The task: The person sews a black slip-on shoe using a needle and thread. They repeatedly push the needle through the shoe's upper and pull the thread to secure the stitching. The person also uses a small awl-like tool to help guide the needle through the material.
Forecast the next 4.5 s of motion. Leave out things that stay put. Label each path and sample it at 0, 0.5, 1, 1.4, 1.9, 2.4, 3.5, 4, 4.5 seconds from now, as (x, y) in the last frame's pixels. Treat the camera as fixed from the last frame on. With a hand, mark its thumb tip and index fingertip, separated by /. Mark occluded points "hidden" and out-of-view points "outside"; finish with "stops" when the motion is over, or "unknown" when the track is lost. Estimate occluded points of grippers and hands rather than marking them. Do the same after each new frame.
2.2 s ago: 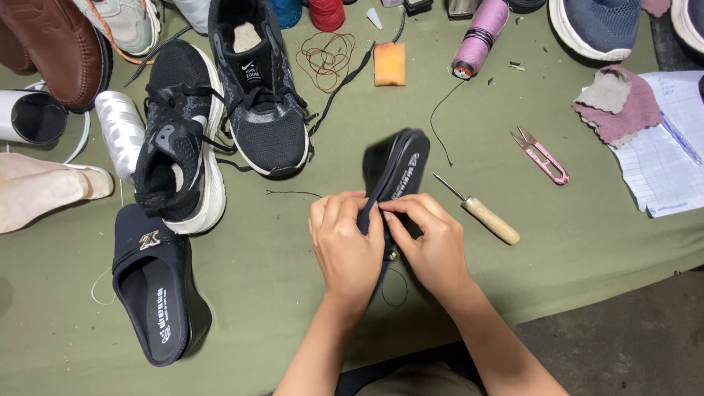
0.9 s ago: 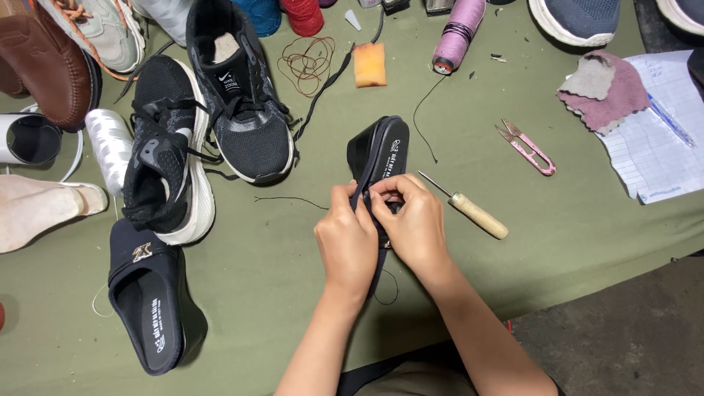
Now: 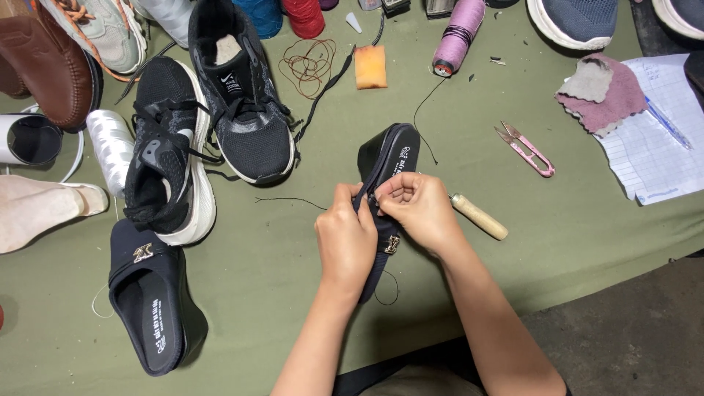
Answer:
black slip-on shoe with gold buckle: (382, 209) (387, 206) (399, 208) (399, 208) (398, 210) (399, 220) (392, 232) stops
awl with wooden handle: (466, 208) (456, 200) (423, 209) (424, 209) (431, 217) (435, 218) (410, 225) stops
left hand: (360, 199)/(361, 197) (362, 199)/(363, 198) (373, 199)/(375, 196) (374, 200)/(375, 196) (372, 199)/(373, 198) (372, 207)/(370, 202) (363, 211)/(360, 224) (364, 217)/(360, 228) (366, 217)/(361, 229)
right hand: (377, 201)/(378, 196) (446, 208)/(458, 188) (428, 218)/(424, 212) (430, 217)/(427, 213) (419, 217)/(416, 209) (419, 212)/(423, 211) (421, 226)/(423, 229) (427, 225)/(430, 233) (424, 226)/(428, 234)

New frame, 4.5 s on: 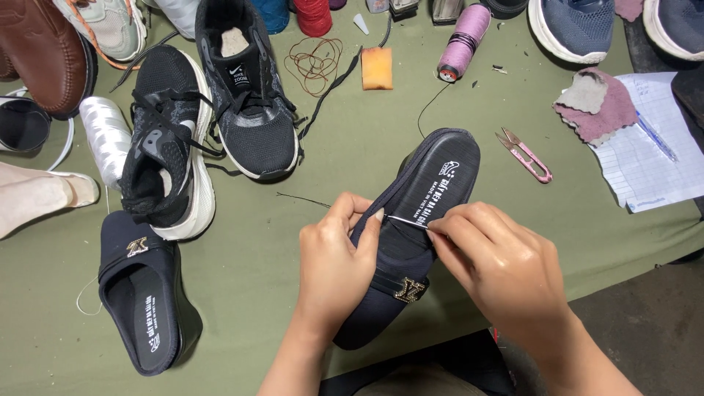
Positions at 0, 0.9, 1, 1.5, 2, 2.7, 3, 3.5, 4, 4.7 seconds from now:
black slip-on shoe with gold buckle: (403, 235) (385, 235) (383, 234) (375, 233) (368, 233) (370, 235) (368, 232) (372, 225) (374, 228) (374, 234)
awl with wooden handle: (425, 227) (428, 223) (426, 222) (429, 222) (451, 200) (403, 211) (408, 213) (400, 208) (396, 213) (390, 224)
black sewing thread: (308, 199) (304, 200) (302, 204) (377, 228) (377, 231) (365, 216) (369, 212) (375, 219) (373, 221) (286, 206)
left hand: (376, 215)/(370, 227) (360, 214)/(364, 216) (357, 214)/(361, 216) (354, 213)/(353, 214) (341, 211)/(343, 213) (345, 215)/(346, 215) (346, 217)/(346, 216) (347, 212)/(346, 210) (349, 215)/(348, 213) (347, 219)/(344, 217)
right hand: (437, 225)/(440, 233) (410, 219)/(416, 227) (408, 219)/(414, 226) (422, 225)/(432, 226) (433, 202)/(441, 196) (370, 215)/(374, 200) (378, 216)/(382, 212) (405, 208)/(418, 215) (400, 211)/(412, 220) (395, 219)/(413, 228)

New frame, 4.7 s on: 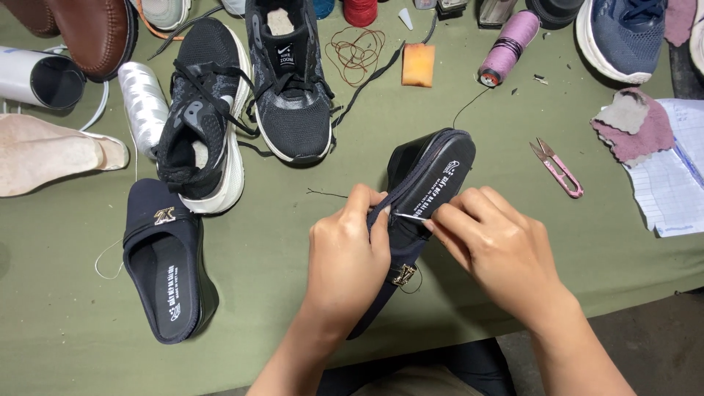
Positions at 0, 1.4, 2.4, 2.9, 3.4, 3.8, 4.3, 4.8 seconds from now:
black slip-on shoe with gold buckle: (407, 229) (393, 233) (393, 217) (391, 222) (397, 226) (414, 216) (382, 210) (381, 202)
awl with wooden handle: (425, 221) (407, 222) (422, 213) (422, 211) (430, 210) (435, 205) (433, 205) (427, 193)
black sewing thread: (330, 194) (330, 194) (330, 194) (371, 192) (363, 194) (366, 192) (413, 251) (398, 238)
left hand: (381, 211)/(378, 209) (374, 199)/(373, 216) (378, 186)/(379, 198) (367, 189)/(370, 204) (319, 197)/(332, 206) (404, 220)/(393, 210) (355, 198)/(358, 195) (364, 186)/(356, 187)
right hand: (432, 216)/(448, 227) (415, 219)/(424, 223) (425, 206)/(420, 228) (429, 209)/(421, 217) (437, 214)/(426, 206) (437, 210)/(427, 210) (437, 212)/(438, 209) (427, 205)/(428, 189)

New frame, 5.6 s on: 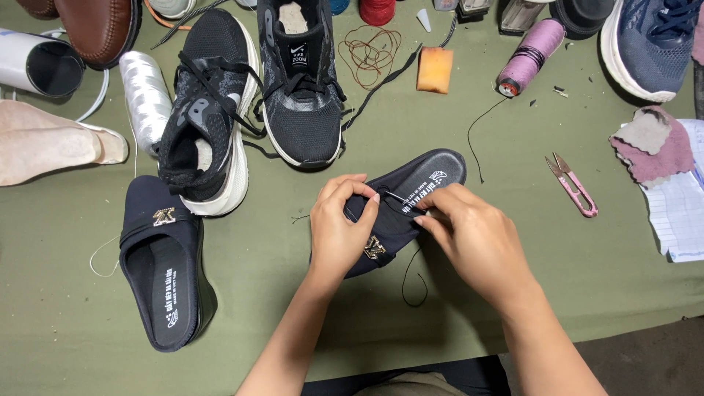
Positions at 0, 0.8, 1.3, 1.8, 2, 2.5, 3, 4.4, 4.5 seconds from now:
black slip-on shoe with gold buckle: (392, 216) (396, 221) (398, 223) (393, 222) (392, 222) (390, 217) (390, 216) (405, 236) (409, 238)
awl with wooden handle: (418, 208) (414, 204) (417, 205) (417, 210) (416, 212) (421, 217) (411, 213) (576, 241) (576, 241)
black sewing thread: (385, 200) (385, 201) (387, 198) (383, 206) (382, 207) (388, 210) (392, 207) (409, 220) (411, 220)
left hand: (375, 200)/(374, 199) (392, 223)/(394, 214) (398, 222)/(397, 212) (377, 209)/(372, 212) (377, 210)/(373, 212) (380, 210)/(376, 211) (382, 208)/(378, 209) (375, 212)/(384, 217) (385, 218)/(388, 222)
right hand: (423, 219)/(422, 211) (421, 205)/(410, 199) (422, 201)/(408, 189) (419, 208)/(404, 205) (421, 212)/(402, 208) (422, 224)/(416, 211) (417, 226)/(422, 219) (424, 225)/(433, 216) (430, 225)/(440, 224)

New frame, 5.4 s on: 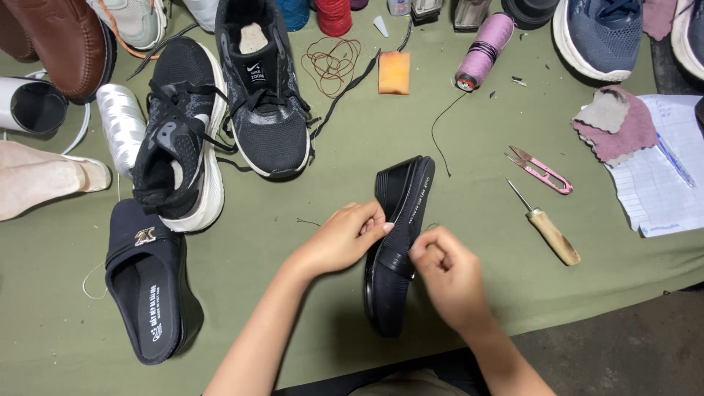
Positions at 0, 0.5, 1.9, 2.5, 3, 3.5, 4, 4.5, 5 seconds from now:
black slip-on shoe with gold buckle: (398, 244) (390, 240) (362, 243) (363, 243) (365, 243) (390, 241) stops
black sewing thread: (405, 238) (373, 216) (326, 203) (329, 209) (325, 205) (345, 219) (321, 218) (315, 211) (320, 210)
left hand: (385, 227)/(376, 232) (360, 194)/(367, 210) (337, 228)/(339, 237) (333, 221)/(338, 236) (334, 217)/(336, 231) (192, 228)/(194, 223) (375, 227)/(366, 226) (369, 207)/(377, 223) (369, 207)/(376, 222)
right hand: (416, 247)/(416, 250) (376, 265)/(398, 255) (367, 251)/(375, 262) (374, 216)/(376, 234) (378, 215)/(382, 232) (405, 212)/(408, 230) (414, 212)/(407, 220) (392, 241)/(392, 230) (391, 241)/(388, 231)

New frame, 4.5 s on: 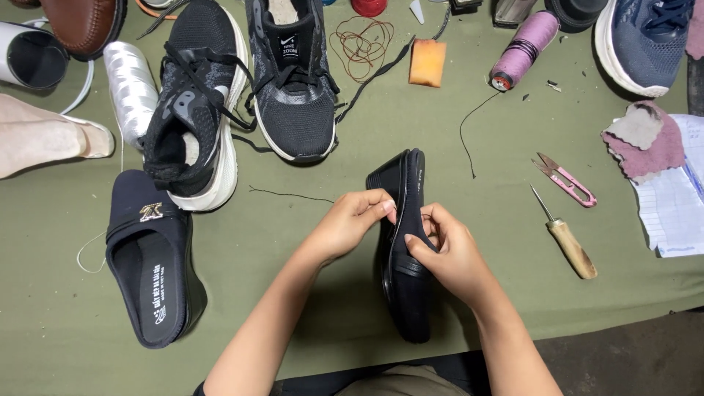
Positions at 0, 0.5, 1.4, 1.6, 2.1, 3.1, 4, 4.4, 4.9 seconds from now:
left hand: (390, 202)/(397, 220) (388, 202)/(394, 219) (384, 195)/(396, 202) (381, 192)/(396, 206) (364, 188)/(377, 205) (359, 191)/(369, 207) (372, 179)/(381, 198) (396, 168)/(395, 188) (394, 160)/(391, 181)
right hand: (410, 239)/(409, 228) (408, 240)/(406, 229) (408, 238)/(413, 232) (403, 236)/(414, 222) (392, 237)/(409, 224) (391, 234)/(407, 227) (417, 216)/(413, 229) (420, 197)/(418, 213) (421, 191)/(418, 208)

